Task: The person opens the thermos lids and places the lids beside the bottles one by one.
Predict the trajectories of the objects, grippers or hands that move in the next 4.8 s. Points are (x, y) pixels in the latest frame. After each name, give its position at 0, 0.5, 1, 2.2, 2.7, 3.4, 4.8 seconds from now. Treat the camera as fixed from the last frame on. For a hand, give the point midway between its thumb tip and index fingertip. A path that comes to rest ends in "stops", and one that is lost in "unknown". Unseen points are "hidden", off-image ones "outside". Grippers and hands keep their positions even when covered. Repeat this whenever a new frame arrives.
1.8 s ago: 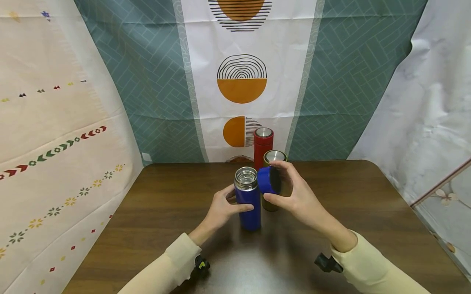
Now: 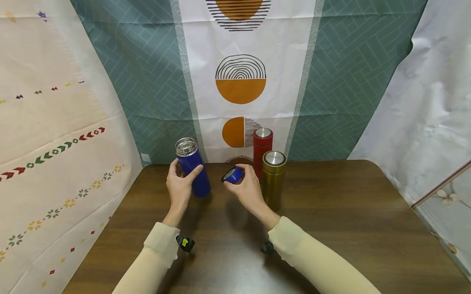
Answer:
blue thermos bottle: (194, 168) (189, 162) (184, 155) (179, 160) (179, 163) stops
blue thermos lid: (233, 176) (223, 174) (215, 169) (208, 173) (206, 179) stops
left hand: (190, 161) (185, 154) (181, 147) (175, 153) (176, 156) (175, 155) (207, 143)
right hand: (228, 174) (220, 173) (212, 169) (206, 174) (204, 179) (204, 173) (229, 171)

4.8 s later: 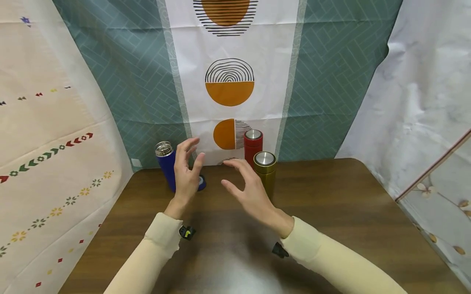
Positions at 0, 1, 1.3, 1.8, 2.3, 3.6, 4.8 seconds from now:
gold thermos bottle: (267, 183) (267, 183) (267, 183) (267, 183) (267, 183) (264, 188) (249, 222)
gold thermos lid with silver top: (264, 161) (264, 161) (264, 161) (264, 161) (264, 161) (265, 161) (248, 194)
left hand: (199, 145) (244, 160) (243, 153) (248, 151) (250, 151) (250, 154) (243, 183)
right hand: (221, 172) (280, 183) (279, 182) (275, 182) (272, 181) (260, 186) (245, 219)

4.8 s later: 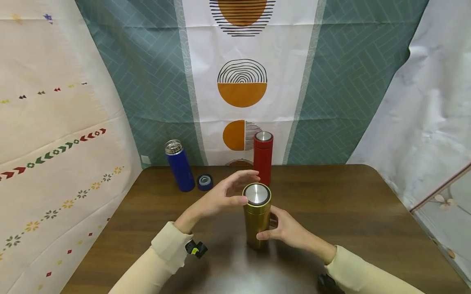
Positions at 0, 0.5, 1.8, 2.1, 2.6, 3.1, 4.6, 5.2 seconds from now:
left hand: (252, 186) (257, 198) (258, 200) (256, 198) stops

